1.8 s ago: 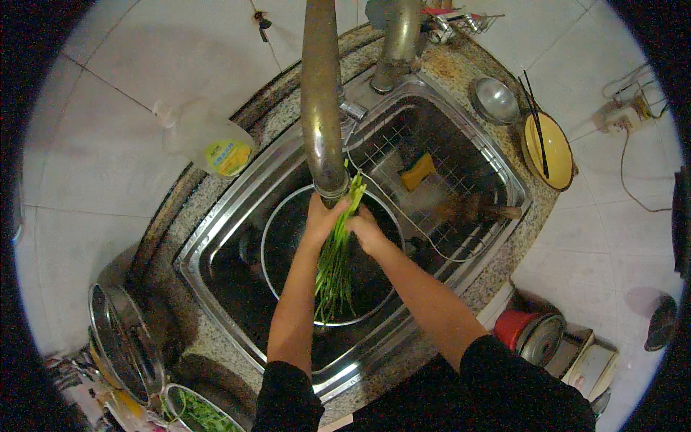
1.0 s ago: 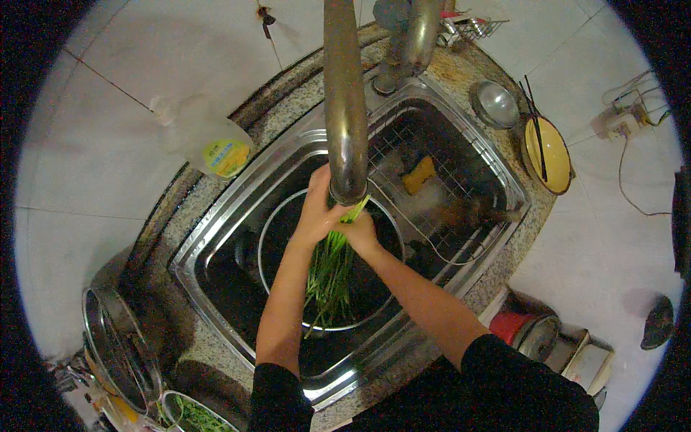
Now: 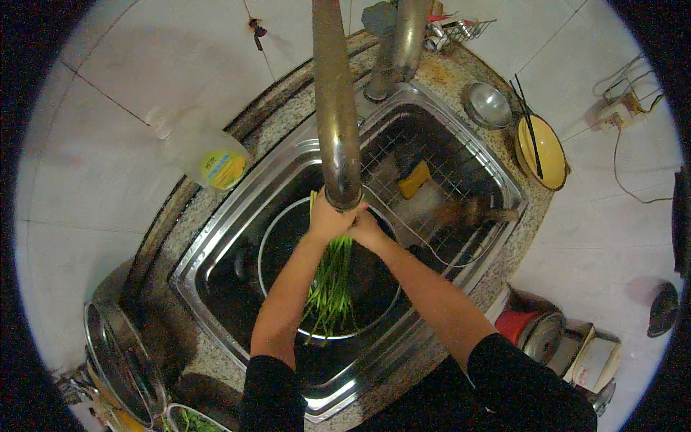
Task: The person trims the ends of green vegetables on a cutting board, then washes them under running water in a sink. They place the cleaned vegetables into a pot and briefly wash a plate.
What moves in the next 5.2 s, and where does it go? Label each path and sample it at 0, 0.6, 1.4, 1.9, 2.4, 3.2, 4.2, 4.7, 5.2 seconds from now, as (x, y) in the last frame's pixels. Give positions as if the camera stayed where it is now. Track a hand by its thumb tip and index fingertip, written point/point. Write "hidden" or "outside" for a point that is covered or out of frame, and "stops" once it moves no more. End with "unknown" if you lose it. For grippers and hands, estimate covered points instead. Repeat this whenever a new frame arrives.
left hand: (364, 203)/(352, 196) (358, 209)/(350, 199) (337, 220)/(322, 206) (334, 220)/(329, 223) (343, 230)/(339, 222) (328, 243)/(312, 233) (321, 250)/(315, 230) (327, 254)/(320, 255) (352, 245)/(340, 220)
right hand: (337, 225)/(336, 211) (334, 232)/(337, 213) (344, 218)/(337, 214) (341, 220)/(337, 217) (349, 224)/(342, 224) (345, 250)/(363, 248) (346, 249)/(349, 234) (353, 237)/(362, 223) (364, 243)/(368, 251)

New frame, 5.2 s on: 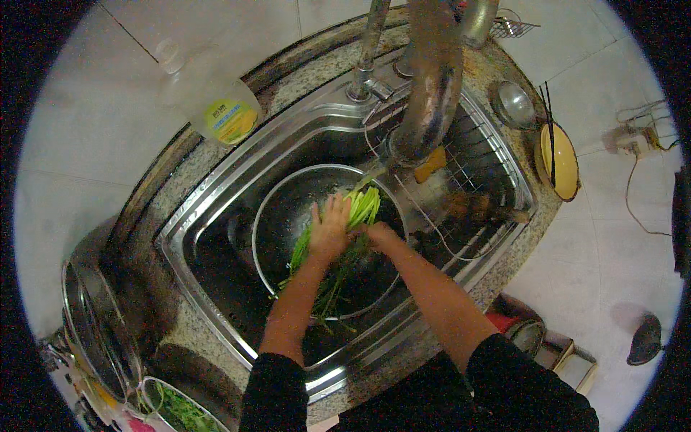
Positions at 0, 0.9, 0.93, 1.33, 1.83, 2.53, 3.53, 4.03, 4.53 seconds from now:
bunch of green vegetable stalks: (337, 240) (325, 240) (322, 240) (330, 236) (320, 233) (325, 238) (330, 240) (328, 237) (319, 241)
left hand: (350, 222)/(342, 195) (349, 195)/(344, 199) (356, 199)/(347, 199) (325, 183)/(312, 183) (342, 238)/(317, 209) (344, 239)/(310, 222) (329, 205)/(304, 194) (338, 240)/(318, 205) (358, 212)/(347, 192)
right hand: (361, 222)/(364, 232) (374, 192)/(352, 192) (375, 191)/(353, 192) (336, 192)/(347, 198) (382, 128)/(378, 129) (368, 220)/(361, 221) (361, 218)/(355, 222) (359, 214)/(357, 220) (378, 217)/(366, 220)

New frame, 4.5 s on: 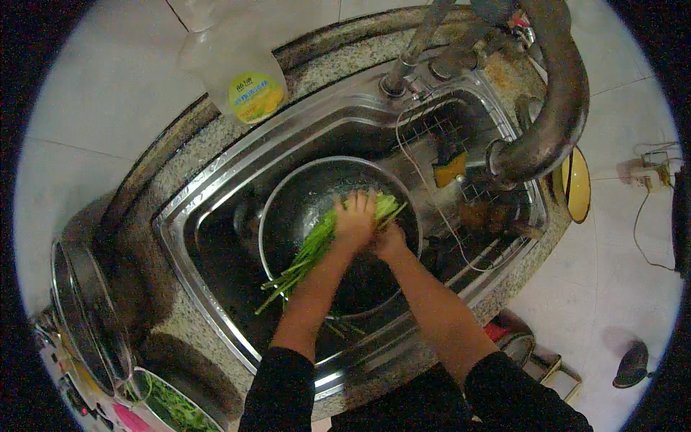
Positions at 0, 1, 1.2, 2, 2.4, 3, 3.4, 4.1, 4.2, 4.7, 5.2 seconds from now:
bunch of green vegetable stalks: (327, 234) (318, 228) (332, 228) (341, 247) (324, 231) (341, 234) (344, 236) (343, 240) (345, 239) (340, 239) (343, 234)
left hand: (371, 209)/(362, 188) (369, 234)/(372, 216) (338, 187)/(329, 197) (354, 218)/(352, 191) (362, 214)/(342, 187) (337, 200)/(317, 188) (364, 199)/(347, 203) (338, 190)/(332, 182) (354, 188)/(345, 184) (340, 193)/(325, 187) (329, 204)/(319, 194)
right hand: (390, 216)/(377, 218) (387, 207)/(375, 229) (382, 203)/(366, 211) (370, 207)/(370, 220) (371, 202)/(368, 204) (391, 207)/(372, 213) (376, 193)/(361, 191) (370, 207)/(379, 217) (384, 196)/(372, 205) (379, 191)/(369, 199) (368, 222)/(370, 230)

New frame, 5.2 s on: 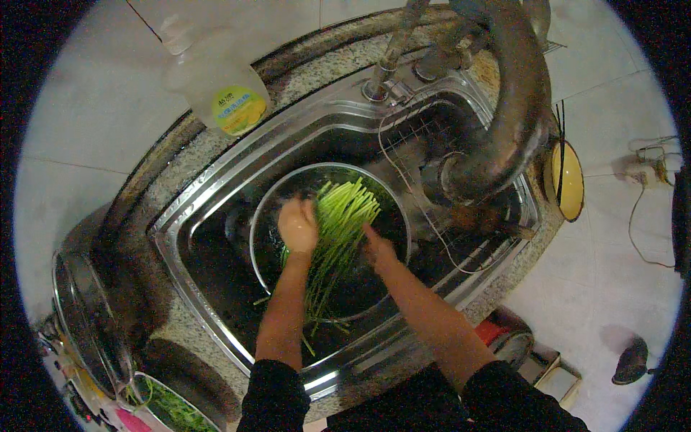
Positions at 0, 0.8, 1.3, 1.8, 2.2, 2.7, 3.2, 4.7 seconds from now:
bunch of green vegetable stalks: (333, 238) (332, 238) (340, 234) (353, 223) (370, 230) (384, 239) (328, 229) (368, 218)
left hand: (317, 209)/(307, 199) (338, 233)/(312, 210) (331, 217)/(330, 214) (344, 219)/(354, 177) (381, 241)/(370, 187) (396, 266)/(347, 189) (300, 255)/(290, 241) (331, 266)/(326, 245)
right hand: (357, 225)/(361, 233) (340, 215)/(353, 214) (338, 217)/(335, 210) (340, 212)/(352, 185) (348, 252)/(357, 207) (363, 247)/(374, 213) (338, 230)/(347, 211) (360, 208)/(365, 189)

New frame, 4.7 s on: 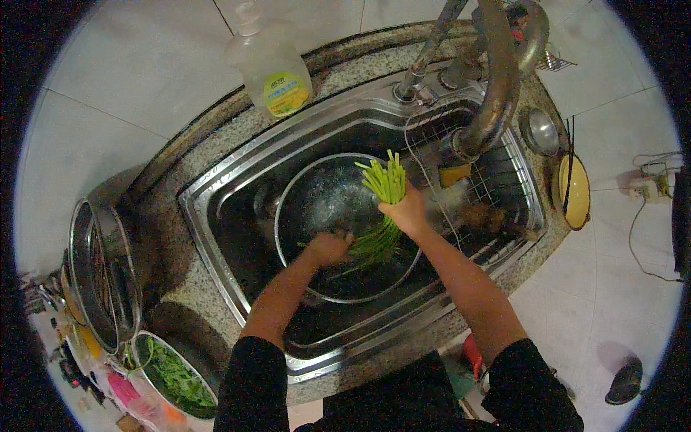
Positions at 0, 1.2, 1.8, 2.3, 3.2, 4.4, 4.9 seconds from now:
bunch of green vegetable stalks: (387, 211) (383, 210) (413, 215) (392, 210) (342, 238) (357, 242) (351, 234)
left hand: (346, 254)/(344, 234) (339, 232)/(333, 214) (386, 263)/(393, 212) (320, 275)/(315, 248) (338, 190)/(333, 200) (384, 207)/(372, 192) (357, 205)/(342, 193)
right hand: (381, 198)/(388, 182) (382, 204)/(390, 184) (419, 201)/(424, 174) (418, 180)/(418, 158) (391, 215)/(378, 224) (384, 202)/(371, 199) (388, 200)/(374, 207)

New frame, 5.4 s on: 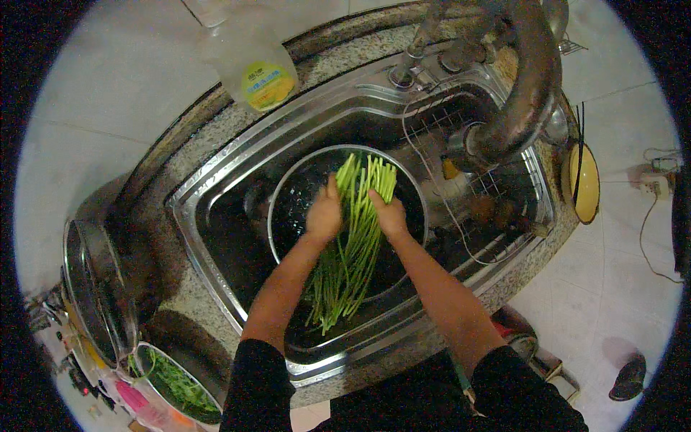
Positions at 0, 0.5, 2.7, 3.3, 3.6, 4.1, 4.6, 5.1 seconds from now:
bunch of green vegetable stalks: (354, 232) (357, 234) (466, 219) (442, 222) (441, 211) (435, 216) (405, 198) (407, 194)
single green vegetable stalk: hidden hidden (533, 136) (486, 131) (480, 107) (493, 114) (529, 150) (510, 192)
left hand: (336, 203)/(331, 178) (364, 222)/(364, 195) (430, 251)/(447, 185) (433, 261)/(445, 211) (448, 249)/(442, 191) (451, 251)/(443, 181) (421, 249)/(420, 205) (428, 220)/(417, 191)
right hand: (368, 192)/(377, 198) (372, 203)/(393, 206) (429, 211)/(444, 180) (403, 238)/(454, 169) (422, 233)/(463, 163) (430, 245)/(444, 173) (544, 135)/(522, 137) (543, 178)/(527, 181)

